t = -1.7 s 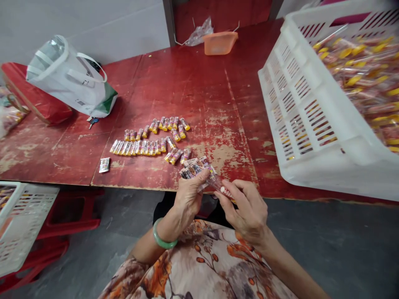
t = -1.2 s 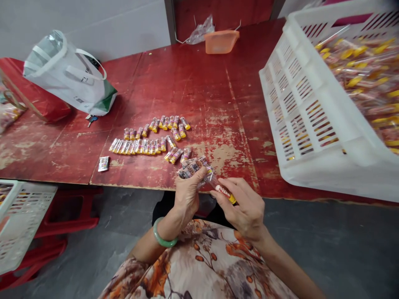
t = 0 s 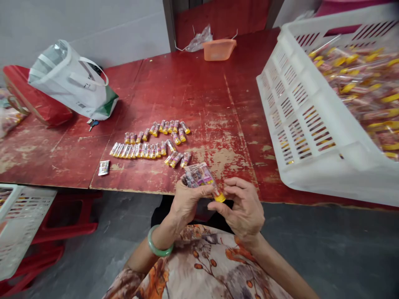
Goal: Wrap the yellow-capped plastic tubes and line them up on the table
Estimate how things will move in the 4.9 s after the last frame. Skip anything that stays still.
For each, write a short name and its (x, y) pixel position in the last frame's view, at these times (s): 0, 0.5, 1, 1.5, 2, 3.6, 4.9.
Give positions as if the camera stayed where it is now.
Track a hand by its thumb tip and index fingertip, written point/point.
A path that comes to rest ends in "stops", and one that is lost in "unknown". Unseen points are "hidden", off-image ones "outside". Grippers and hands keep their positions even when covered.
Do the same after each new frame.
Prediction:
stack of printed plastic sleeves: (196, 175) (201, 180) (200, 183) (156, 169) (142, 172) (203, 175) (188, 179)
yellow-capped plastic tube: (216, 190) (216, 185) (214, 182) (163, 166) (159, 167) stops
yellow-capped plastic tube: hidden hidden hidden hidden hidden (361, 281) (220, 202)
large white crate of tubes: (348, 110) (348, 110) (348, 110) (348, 110) hidden (356, 127) (356, 127)
left hand: (217, 187)/(211, 180) (221, 194)/(216, 182) (222, 197)/(217, 185) (170, 171)/(165, 173) (151, 167)/(149, 170) (215, 174)/(210, 170) (199, 175)/(198, 174)
right hand: (209, 201)/(223, 189) (222, 196)/(223, 188) (218, 194)/(218, 188) unknown

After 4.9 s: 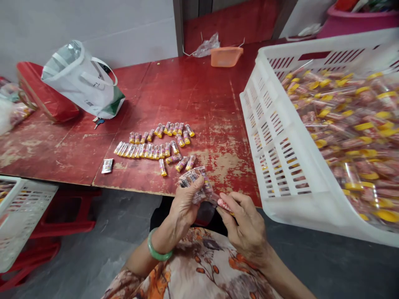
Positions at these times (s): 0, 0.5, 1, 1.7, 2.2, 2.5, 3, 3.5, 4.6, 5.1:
stack of printed plastic sleeves: (193, 180) (189, 184) (185, 189) (194, 185) (194, 184) (204, 192) (209, 192) (214, 187) (171, 173) (139, 177)
yellow-capped plastic tube: (224, 205) (220, 203) (216, 201) (218, 204) (212, 196) (218, 191) (218, 185) (223, 180) (180, 168) (170, 167)

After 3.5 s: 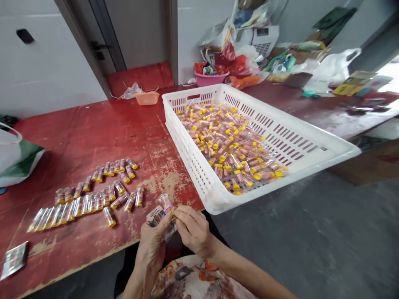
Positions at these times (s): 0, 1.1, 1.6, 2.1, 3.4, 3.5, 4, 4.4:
stack of printed plastic sleeves: (157, 218) (118, 223) (73, 252) (125, 244) (138, 224) (140, 224) (144, 225) (141, 226)
yellow-capped plastic tube: (167, 205) (130, 210) (119, 213) stops
left hand: (173, 212)/(170, 210) (134, 217)/(133, 221) (82, 233)/(90, 235) (130, 236)/(136, 232) (148, 217)/(146, 218) (148, 216)/(147, 219) (151, 217)/(151, 219) (153, 224)/(152, 221)

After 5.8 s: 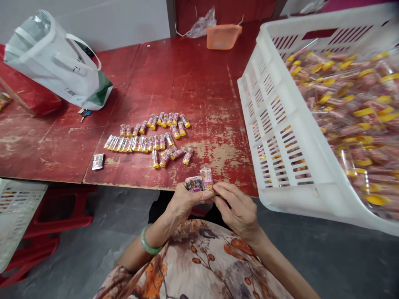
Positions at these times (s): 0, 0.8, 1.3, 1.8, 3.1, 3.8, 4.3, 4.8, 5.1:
stack of printed plastic sleeves: (195, 184) (199, 187) (204, 181) (208, 154) (208, 178) (197, 173) (197, 175) (193, 177) (193, 176)
yellow-capped plastic tube: (208, 180) (213, 184) (215, 177) (216, 151) (217, 158) stops
yellow-capped plastic tube: hidden hidden hidden hidden (245, 188) (232, 207) (245, 206) (241, 205) (232, 202)
left hand: (213, 192)/(210, 186) (218, 197)/(217, 190) (224, 193)/(217, 184) (224, 161)/(214, 159) (225, 190)/(220, 181) (212, 175)/(204, 171) (210, 175)/(204, 171) (207, 173)/(202, 177) (209, 174)/(202, 177)
right hand: (218, 197)/(212, 186) (223, 202)/(220, 196) (226, 199)/(220, 188) (391, 121)/(396, 138) (224, 192)/(231, 184) (231, 210)/(227, 197) (235, 207)/(238, 188) (231, 207)/(245, 201) (226, 205)/(237, 204)

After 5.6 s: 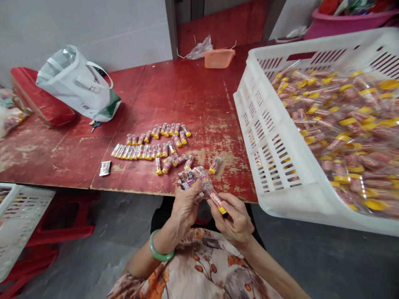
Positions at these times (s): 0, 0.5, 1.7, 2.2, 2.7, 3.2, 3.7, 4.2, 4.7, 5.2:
stack of printed plastic sleeves: (189, 179) (190, 179) (189, 177) (173, 146) (191, 171) (256, 217) (348, 284) (334, 275) (321, 267) (284, 236)
yellow-capped plastic tube: (215, 199) (209, 191) (200, 178) (180, 149) (186, 154) stops
yellow-capped plastic tube: hidden hidden hidden hidden hidden outside outside hidden outside (341, 254)
left hand: (204, 180)/(198, 179) (207, 183)/(203, 181) (203, 178)/(198, 176) (187, 151)/(180, 157) (199, 171)/(198, 168) (287, 230)/(270, 219) outside/(341, 278) unknown
right hand: (212, 204)/(219, 203) (213, 207)/(216, 197) (231, 211)/(225, 203) unknown

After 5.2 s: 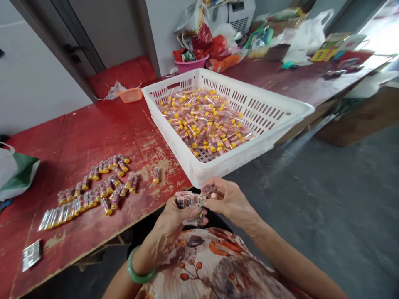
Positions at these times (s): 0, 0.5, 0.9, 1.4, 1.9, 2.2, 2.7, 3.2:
stack of printed plastic sleeves: (189, 202) (180, 192) (170, 192) (165, 190) (166, 192) (165, 192) (169, 191) (179, 193)
yellow-capped plastic tube: (211, 193) (205, 191) (201, 194) (195, 199) (193, 196) (186, 194) (190, 200) (191, 188)
left hand: (202, 208)/(202, 201) (193, 195)/(192, 190) (179, 187)/(175, 184) (173, 184)/(172, 184) (173, 184)/(173, 184) (174, 185)/(171, 186) (181, 188)/(178, 184) (198, 192)/(187, 188)
right hand: (203, 200)/(205, 193) (195, 199)/(196, 192) (201, 199)/(191, 188) (194, 202)/(190, 197) (193, 201)/(188, 197) (189, 202)/(187, 197) (192, 209)/(186, 197) (196, 203)/(195, 201)

